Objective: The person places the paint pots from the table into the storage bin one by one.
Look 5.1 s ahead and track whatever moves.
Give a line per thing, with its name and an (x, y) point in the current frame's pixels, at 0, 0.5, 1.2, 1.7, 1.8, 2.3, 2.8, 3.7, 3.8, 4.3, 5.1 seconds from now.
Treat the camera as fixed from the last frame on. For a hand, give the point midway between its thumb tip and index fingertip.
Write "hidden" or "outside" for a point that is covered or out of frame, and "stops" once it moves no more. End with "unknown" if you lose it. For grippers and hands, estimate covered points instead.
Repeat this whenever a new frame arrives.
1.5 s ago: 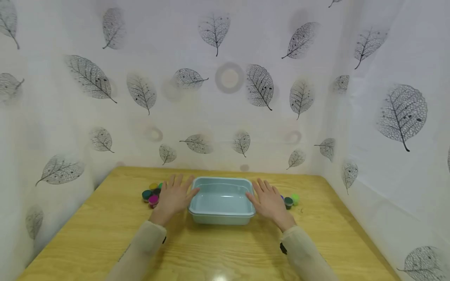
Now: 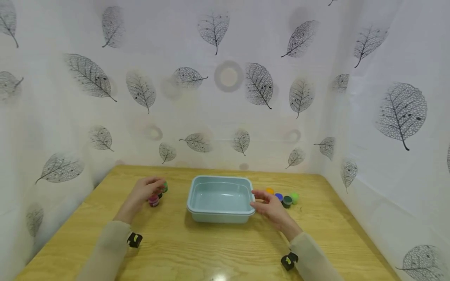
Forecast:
magenta paint pot: (153, 201) (153, 201) (154, 202) (156, 203) (156, 202) (158, 195) (165, 187) (186, 183) (188, 183) (199, 178) (218, 182)
left hand: (164, 181) (158, 194) (156, 201) (158, 203) (159, 203) (162, 195) (168, 185) (188, 182) (191, 182) (202, 177) (222, 182)

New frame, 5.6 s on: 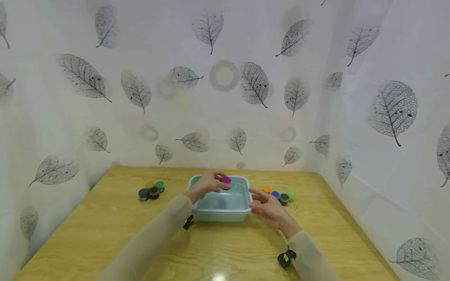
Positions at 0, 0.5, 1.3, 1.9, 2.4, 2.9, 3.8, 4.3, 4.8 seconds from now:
magenta paint pot: (226, 183) (234, 186) (233, 192) (233, 195) (235, 195) stops
left hand: (228, 184) (237, 188) (236, 195) (234, 196) (236, 195) (235, 195) (228, 188) (220, 182) (211, 176)

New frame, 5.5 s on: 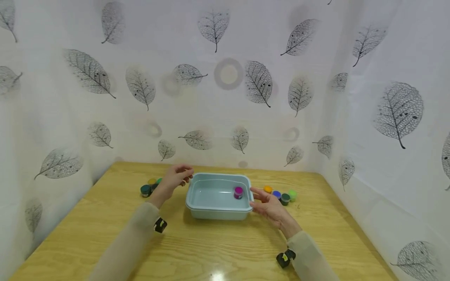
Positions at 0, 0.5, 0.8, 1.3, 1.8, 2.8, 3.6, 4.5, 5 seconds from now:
dark teal paint pot: (146, 190) (146, 190) (146, 190) (146, 190) (146, 190) (146, 190) (146, 189) (150, 179) (160, 178)
left hand: (193, 171) (180, 171) (174, 175) (161, 176) (151, 178) (146, 188) (147, 189) (149, 177) (162, 175)

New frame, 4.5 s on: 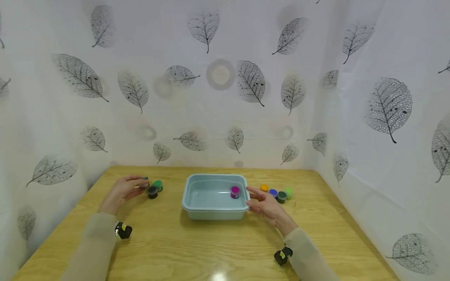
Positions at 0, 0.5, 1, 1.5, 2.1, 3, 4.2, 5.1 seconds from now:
dark teal paint pot: (144, 182) (154, 180) (163, 175) (178, 176) (197, 177) (212, 181) (231, 193) (232, 199)
left hand: (144, 180) (157, 177) (166, 172) (182, 172) (200, 176) (215, 181) (234, 194) (232, 201)

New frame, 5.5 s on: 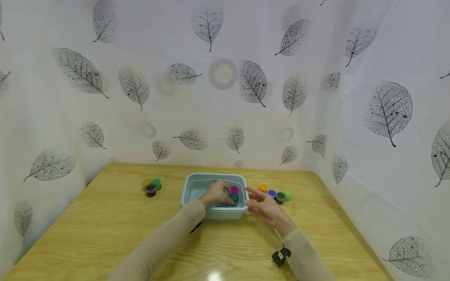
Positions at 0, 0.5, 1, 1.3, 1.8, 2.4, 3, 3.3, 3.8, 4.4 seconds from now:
left hand: (232, 201) (232, 199) (233, 194) (229, 184) (216, 177) (194, 174) (173, 181) (162, 179) (154, 178) (151, 183)

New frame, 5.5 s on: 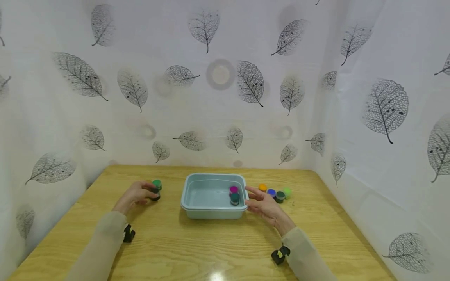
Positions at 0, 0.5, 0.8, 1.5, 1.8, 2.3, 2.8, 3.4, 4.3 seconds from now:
black paint pot: (155, 194) (156, 193) (158, 190) (167, 182) (174, 181) (184, 176) (192, 176) (202, 177) (218, 183)
left hand: (156, 193) (157, 192) (158, 189) (167, 177) (175, 176) (187, 174) (196, 174) (206, 175) (222, 184)

